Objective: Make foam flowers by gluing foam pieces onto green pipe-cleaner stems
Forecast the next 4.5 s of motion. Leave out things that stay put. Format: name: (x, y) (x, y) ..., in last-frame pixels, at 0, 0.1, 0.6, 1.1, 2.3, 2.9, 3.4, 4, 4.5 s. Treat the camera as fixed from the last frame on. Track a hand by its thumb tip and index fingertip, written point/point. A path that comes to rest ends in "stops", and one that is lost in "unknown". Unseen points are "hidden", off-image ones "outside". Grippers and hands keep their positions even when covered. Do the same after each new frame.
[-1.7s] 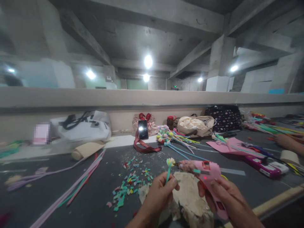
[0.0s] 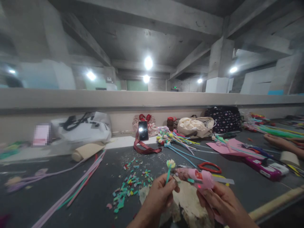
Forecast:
foam flower on green pipe-cleaner stem: (169, 175) (169, 175) (163, 172) (158, 171) (171, 181) (177, 192) (180, 193) stops
pink hot glue gun: (202, 179) (204, 178) (211, 174) (188, 196) (189, 202) stops
left hand: (177, 180)/(176, 189) (176, 179)/(176, 189) (172, 174)/(173, 185) (166, 172)/(170, 184) (181, 188)/(183, 203) (176, 195)/(178, 212) (179, 204)/(184, 222) (180, 208)/(186, 226) (180, 210)/outside
right hand: (203, 189)/(204, 206) (203, 188)/(205, 206) (209, 187)/(205, 192) (198, 206)/(191, 195) (188, 197)/(187, 202) (192, 188)/(188, 191) (190, 190)/(188, 195) (193, 188)/(191, 194) (192, 191)/(189, 196)

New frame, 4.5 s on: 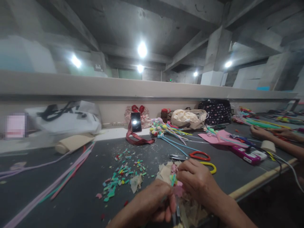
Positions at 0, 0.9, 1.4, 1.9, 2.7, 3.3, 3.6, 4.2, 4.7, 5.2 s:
foam flower on green pipe-cleaner stem: (172, 181) (169, 179) (171, 180) (175, 185) (175, 183) (158, 160) (158, 161) (159, 163) (151, 163) (149, 166)
left hand: (170, 196)/(177, 214) (164, 182)/(164, 210) (167, 176)/(175, 196) (171, 184)/(174, 196) (172, 182)/(174, 194) (158, 162)/(162, 164) (157, 161)/(161, 164) (161, 165)/(163, 166) (152, 159)/(151, 164) (151, 161)/(150, 164)
right hand: (183, 178)/(179, 183) (179, 190)/(172, 165) (180, 182)/(174, 171) (185, 201)/(176, 167) (183, 193)/(176, 167) (156, 174)/(155, 180) (157, 170)/(158, 179) (160, 173)/(160, 182) (155, 184)/(155, 197) unknown

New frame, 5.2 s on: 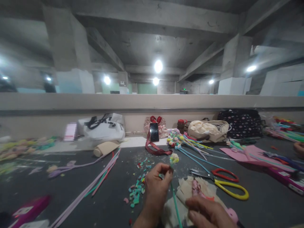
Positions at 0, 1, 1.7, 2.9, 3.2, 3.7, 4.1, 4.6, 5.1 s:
foam flower on green pipe-cleaner stem: (171, 176) (190, 183) (191, 188) (191, 188) (190, 184) (189, 184) (193, 187) stops
left hand: (173, 171)/(172, 175) (186, 187)/(187, 194) (196, 194)/(191, 198) (194, 197)/(191, 199) (191, 199)/(190, 198) (193, 191)/(189, 196) (195, 190)/(193, 200) (197, 193)/(193, 202) (197, 192)/(194, 201)

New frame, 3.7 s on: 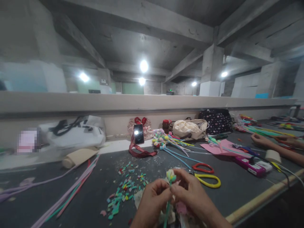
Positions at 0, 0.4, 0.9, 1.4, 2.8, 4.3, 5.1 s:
foam flower on green pipe-cleaner stem: (170, 184) (173, 186) (174, 187) (174, 188) (171, 192) (175, 198) (179, 199)
left hand: (174, 189)/(170, 195) (175, 189)/(173, 199) (177, 191)/(174, 200) (177, 191)/(175, 200) (170, 188)/(176, 201) (180, 207)/(181, 212) (177, 216)/(179, 202)
right hand: (173, 188)/(169, 177) (180, 187)/(175, 170) (178, 188)/(175, 171) (179, 187)/(176, 175) (179, 178)/(172, 178) (177, 198)/(171, 186) (182, 193)/(178, 183)

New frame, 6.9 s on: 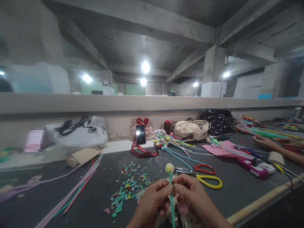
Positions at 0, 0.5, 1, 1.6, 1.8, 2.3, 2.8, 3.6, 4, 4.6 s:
foam flower on green pipe-cleaner stem: (171, 181) (167, 189) (124, 189) (113, 195) (112, 195) (123, 196) (122, 196) (120, 196) (119, 195) (127, 194)
large crumpled beige paper sheet: (188, 219) (188, 219) (188, 219) (188, 219) (188, 219) (167, 214) (169, 210) stops
small crumpled beige paper scrap: (141, 196) (141, 196) (141, 196) (140, 201) (145, 202) (147, 198) (149, 195) (148, 208) stops
left hand: (173, 184)/(171, 192) (167, 187)/(164, 193) (128, 176)/(128, 179) (120, 175)/(123, 176) (120, 175)/(122, 176) (130, 179)/(132, 183) (129, 178)/(131, 181) (127, 177)/(129, 180) (126, 177)/(128, 180) (134, 178)/(135, 183)
right hand: (174, 185)/(174, 187) (164, 201)/(170, 212) (164, 204)/(165, 210) (147, 199)/(144, 200) (149, 198)/(147, 203) (160, 196)/(158, 199) (150, 189)/(152, 195) (140, 186)/(138, 188) (140, 184)/(139, 187) (152, 183)/(149, 183)

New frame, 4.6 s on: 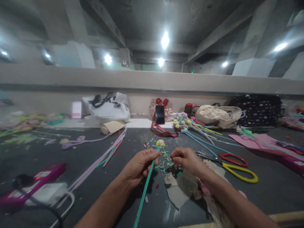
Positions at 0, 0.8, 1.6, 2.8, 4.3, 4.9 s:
foam flower on green pipe-cleaner stem: (153, 165) (179, 160) (178, 162) (179, 165) (187, 168) (195, 174)
pink hot glue gun: (207, 189) (207, 189) (207, 189) (207, 189) (220, 174) (233, 174)
large crumpled beige paper sheet: (190, 189) (190, 189) (190, 189) (190, 189) (190, 189) (218, 192)
small green foam piece: (171, 159) (184, 149) (180, 153) hidden hidden hidden
left hand: (159, 153)/(160, 157) (181, 151)/(181, 155) (181, 152)/(182, 164) (183, 154)/(183, 166) (191, 160)/(192, 170) (200, 167)/(199, 170)
right hand: (175, 160)/(171, 160) (186, 146)/(187, 153) (182, 151)/(184, 161) (208, 148)/(209, 154) (226, 183)/(220, 179) (236, 181)/(228, 178)

